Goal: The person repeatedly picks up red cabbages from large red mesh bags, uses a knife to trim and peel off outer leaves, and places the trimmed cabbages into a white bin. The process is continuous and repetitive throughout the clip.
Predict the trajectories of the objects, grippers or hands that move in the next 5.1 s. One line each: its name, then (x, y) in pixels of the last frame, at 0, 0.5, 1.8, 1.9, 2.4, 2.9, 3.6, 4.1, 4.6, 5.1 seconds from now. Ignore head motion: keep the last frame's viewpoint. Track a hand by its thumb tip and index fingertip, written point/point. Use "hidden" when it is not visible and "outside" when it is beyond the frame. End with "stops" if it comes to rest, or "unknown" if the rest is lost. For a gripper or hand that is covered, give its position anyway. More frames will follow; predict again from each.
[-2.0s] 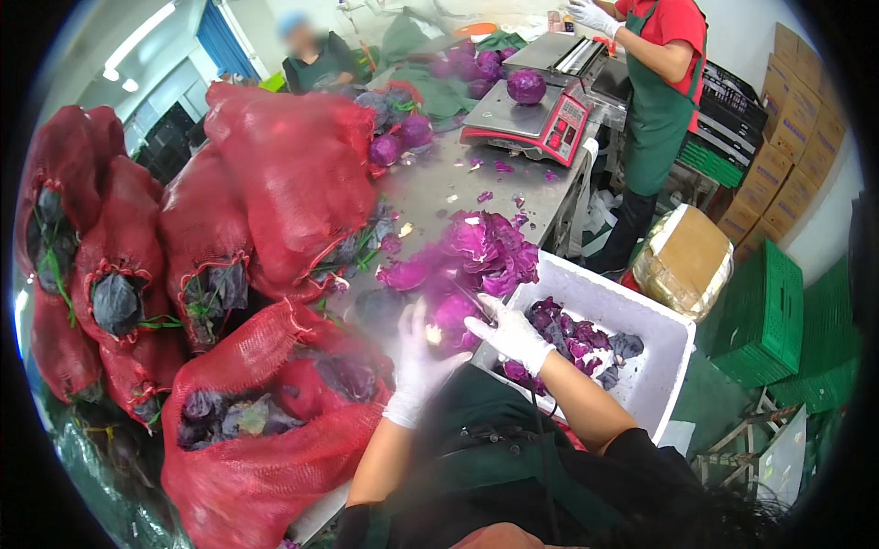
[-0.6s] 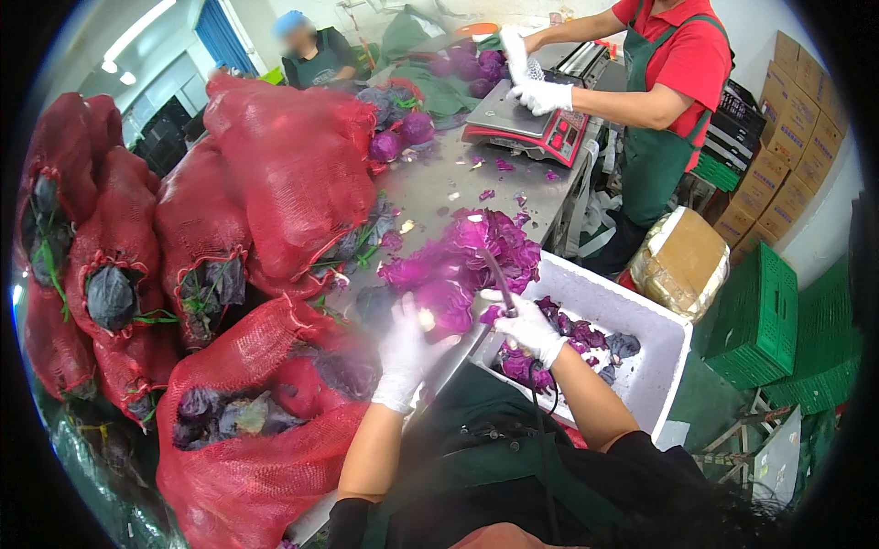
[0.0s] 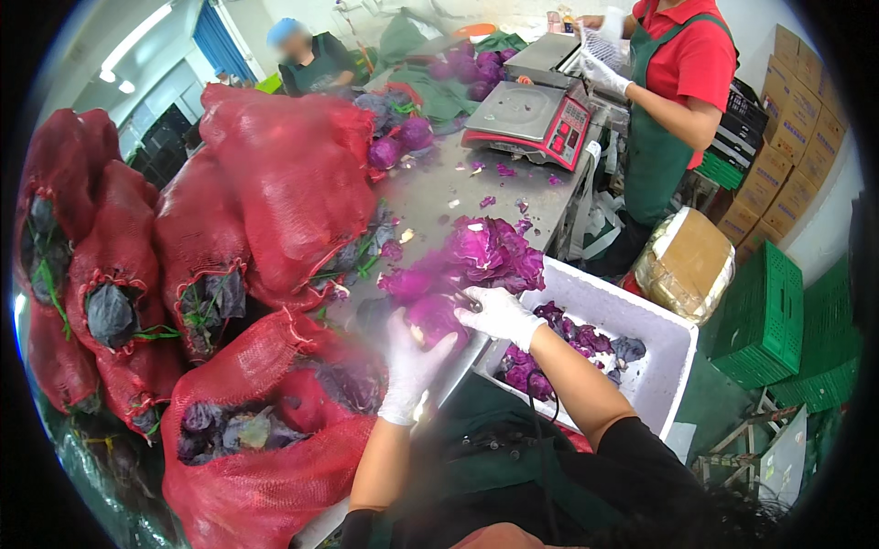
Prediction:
bright purple cabbage: (435, 321) (438, 331) (439, 352) (432, 353) (424, 359) (409, 360) (433, 346) (434, 354) (415, 346) (439, 342)
knife: (466, 301) (471, 299) (483, 280) (504, 278) (440, 340) (533, 281) (476, 312) (461, 328) (486, 283) (467, 305)
left hand: (454, 337)/(402, 308) (449, 356)/(411, 309) (453, 385)/(422, 323) (447, 385)/(411, 329) (446, 391)/(402, 332) (420, 384)/(382, 339) (452, 371)/(405, 320) (421, 379)/(413, 328) (365, 342)/(422, 322) (443, 391)/(401, 325)
right hand: (456, 312)/(464, 290) (465, 308)/(467, 302) (478, 290)/(488, 300) (500, 289)/(507, 298) (441, 354)/(444, 329) (529, 308)/(533, 297) (480, 338)/(461, 321) (451, 343)/(449, 307) (494, 327)/(494, 287) (452, 329)/(454, 313)

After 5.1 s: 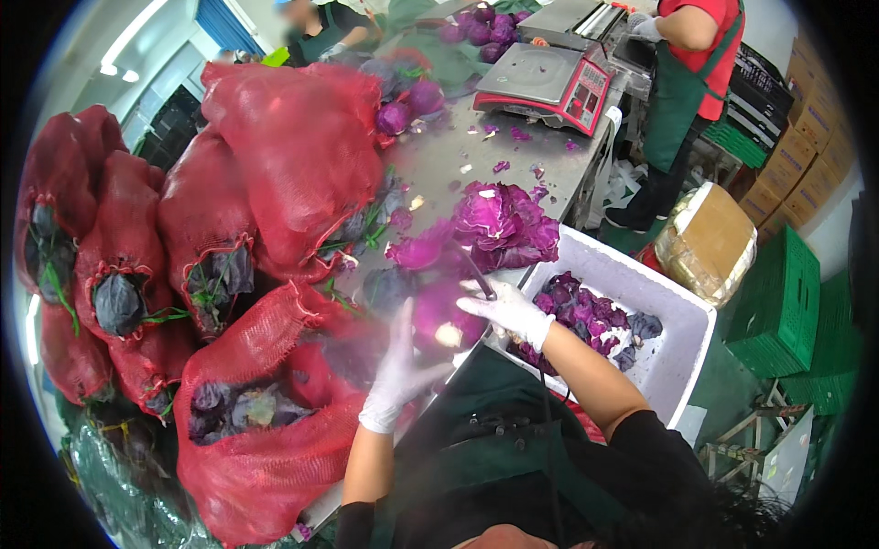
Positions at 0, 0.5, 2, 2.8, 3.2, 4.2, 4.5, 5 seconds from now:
bright purple cabbage: (448, 317) (460, 283) (422, 319) (424, 316) (446, 318) (413, 328) (418, 324) (413, 319)
knife: (478, 277) (481, 295) (546, 247) (509, 274) (476, 292) (514, 263) (462, 297) (465, 285)
left hand: (451, 369)/(408, 299) (480, 310)/(433, 259) (443, 346)/(404, 296) (442, 341)/(408, 292) (472, 347)/(434, 295) (440, 351)/(405, 301) (443, 341)/(404, 296) (432, 327)/(398, 292)
right hand: (461, 304)/(465, 286) (503, 312)/(488, 265) (544, 271)/(549, 240) (494, 308)/(491, 289) (465, 311)/(469, 281) (515, 290)/(515, 290) (458, 325)/(462, 280) (463, 322)/(475, 311)

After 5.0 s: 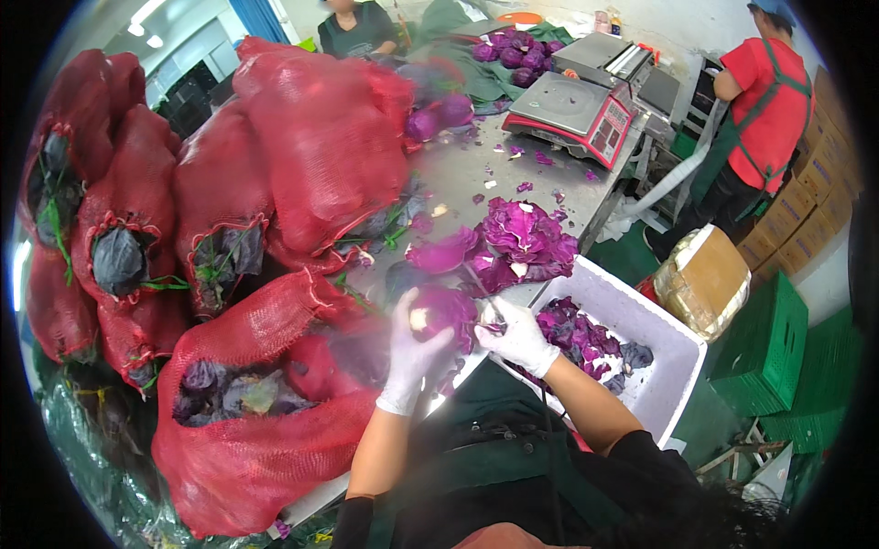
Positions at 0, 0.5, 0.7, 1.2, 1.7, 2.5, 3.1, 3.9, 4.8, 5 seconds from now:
bright purple cabbage: (441, 318) (433, 309) (429, 311) (417, 317) (444, 348) (406, 291) (444, 181) (457, 132) stops
knife: (485, 294) (498, 287) (503, 284) (516, 277) (458, 299) (492, 240) (554, 192) (680, 308) hidden hidden
pile of purple cabbage leaves: (519, 244) (519, 244) (519, 244) (519, 244) (519, 244) (519, 244) (519, 244) (589, 341) (547, 356) (547, 356)
left hand: (447, 331)/(416, 294) (439, 316)/(410, 293) (433, 314)/(407, 292) (409, 321)/(401, 294) (437, 384)/(422, 302) (378, 292)/(419, 271) (428, 253)/(412, 224) (559, 334)/(560, 282) (433, 427)/(438, 402) (436, 425)/(439, 403)
right hand: (480, 329)/(492, 319) (456, 332)/(461, 285) (460, 329)/(461, 293) (518, 317)/(521, 299) (457, 311)/(455, 290) (492, 279)/(491, 256) (552, 229)/(548, 206) (660, 339)/(659, 323) (558, 393)/(556, 395) (555, 390)/(553, 391)

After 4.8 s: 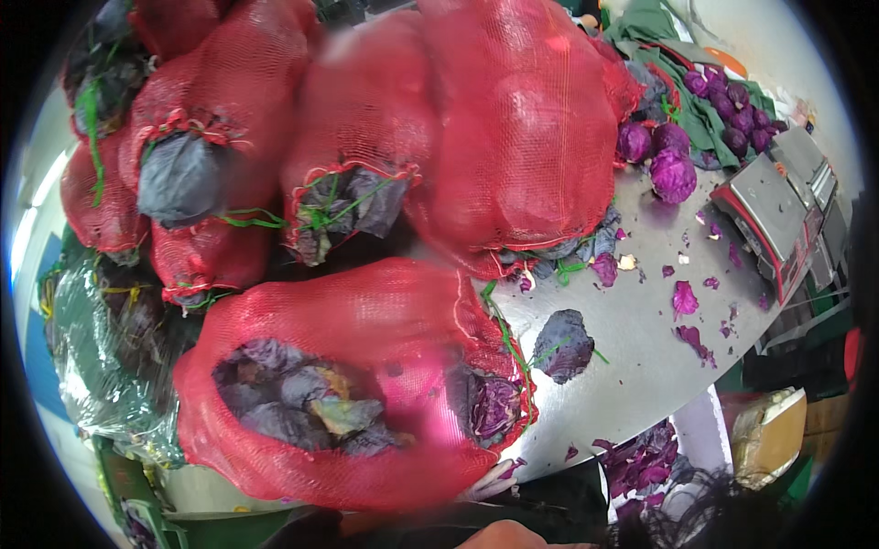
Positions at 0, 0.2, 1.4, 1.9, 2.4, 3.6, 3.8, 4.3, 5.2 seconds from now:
knife: hidden hidden hidden hidden hidden (547, 390) (609, 398) (641, 389) (615, 368)
cabbage with dark outer leaves: (291, 423) (291, 423) (291, 423) (291, 423) (335, 464) (453, 447) (499, 418) (620, 395) (602, 371)
open red mesh bag: (350, 388) (350, 388) (350, 388) (350, 388) (321, 391) (337, 364) stops
wilted gray and yellow cabbage leaf: (346, 414) (346, 414) (346, 414) (346, 414) (346, 414) (429, 359) (522, 277) (681, 316) (681, 316)
left hand: (502, 472)/(521, 453) (505, 472)/(522, 454) (433, 492)/(429, 483) (402, 489)/(386, 456) (385, 525)/(370, 513) (462, 470)/(415, 438) (484, 447)/(453, 407) (598, 413)/(610, 332) (588, 387)/(579, 314)
right hand: (612, 477)/(609, 476) (612, 473)/(609, 471) (596, 457)/(593, 453) (696, 445)/(696, 435) (361, 476)/(349, 431) (505, 438)/(503, 380) (545, 426)/(562, 364) (630, 404)/(637, 369) (617, 389)/(627, 376)

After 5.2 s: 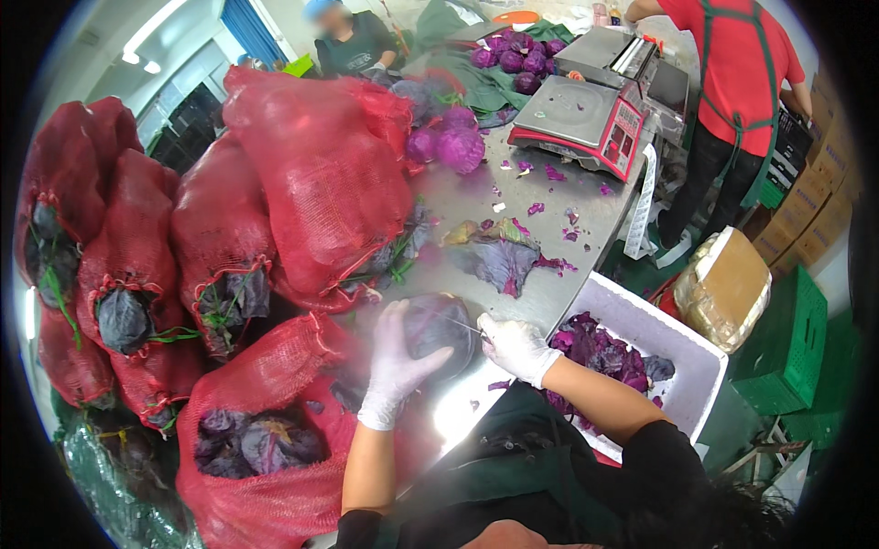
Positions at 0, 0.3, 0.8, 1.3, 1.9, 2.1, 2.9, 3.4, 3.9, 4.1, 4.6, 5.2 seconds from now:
knife: (471, 328) (475, 321) hidden hidden hidden (487, 332) (494, 315) (498, 305) (525, 256) (534, 239) (503, 258) (472, 291)
cabbage with dark outer leaves: (435, 335) (438, 332) (450, 334) (458, 350) (460, 345) (454, 348) (454, 341) (474, 324) (488, 326) (478, 327) (475, 323) (461, 309)
left hand: (448, 354)/(404, 304) (455, 344)/(409, 297) (469, 352)/(428, 303) (474, 392)/(420, 334) (469, 372)/(425, 310) (477, 370)/(427, 312) (456, 368)/(423, 304) (484, 340)/(439, 289) (488, 358)/(462, 286) (476, 361)/(456, 287) (481, 336)/(438, 293) (479, 327)/(433, 289)
right hand: (485, 343)/(486, 329) (486, 333)/(487, 320) (498, 315)/(496, 309) (501, 352)/(490, 314) (516, 346)/(503, 318) (503, 343)/(475, 299) (523, 308)/(508, 276) (514, 319)/(492, 282) (534, 276)/(521, 250) (551, 272)/(542, 255) (514, 291)/(506, 284) (502, 312)/(470, 270)

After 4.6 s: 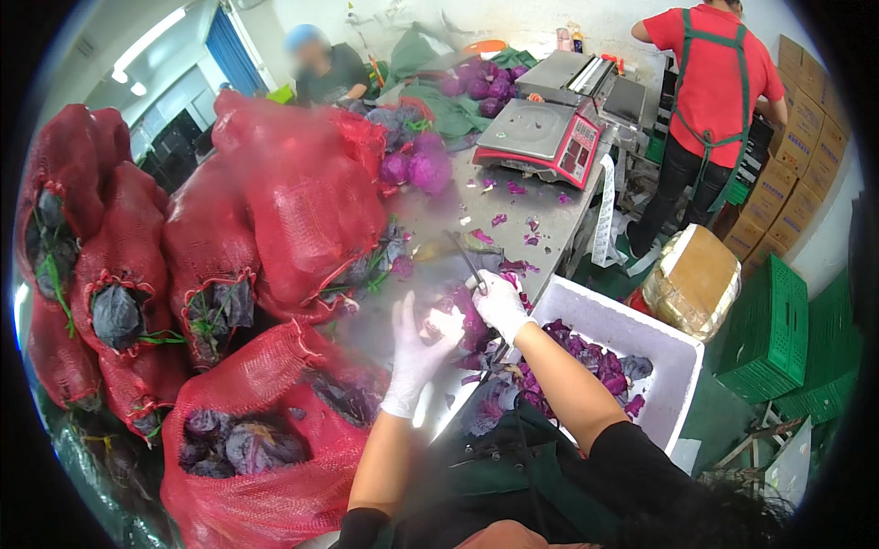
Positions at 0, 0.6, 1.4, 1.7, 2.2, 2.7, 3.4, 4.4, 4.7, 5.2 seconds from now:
knife: (468, 264) (440, 291) hidden hidden (454, 238) (476, 237) hidden (462, 233) (470, 246) (442, 237)
cabbage with dark outer leaves: (445, 323) (431, 312) (454, 302) (452, 297) (449, 295) (461, 297) (445, 297) (454, 293) (458, 302) (450, 294)
left hand: (451, 334)/(409, 295) (449, 326)/(405, 294) (473, 309)/(450, 279) (456, 325)/(439, 270) (460, 311)/(409, 271) (473, 323)/(420, 274) (468, 316)/(410, 282) (474, 315)/(422, 271) (477, 328)/(427, 278) (444, 325)/(430, 265)
right hand: (480, 293)/(473, 287) (469, 309)/(437, 271) (473, 261)/(458, 243) (473, 275)/(466, 241) (453, 278)/(466, 238) (489, 273)/(488, 261) (486, 311)/(467, 272) (474, 273)/(477, 223) (486, 262)/(486, 248) (476, 266)/(464, 239)

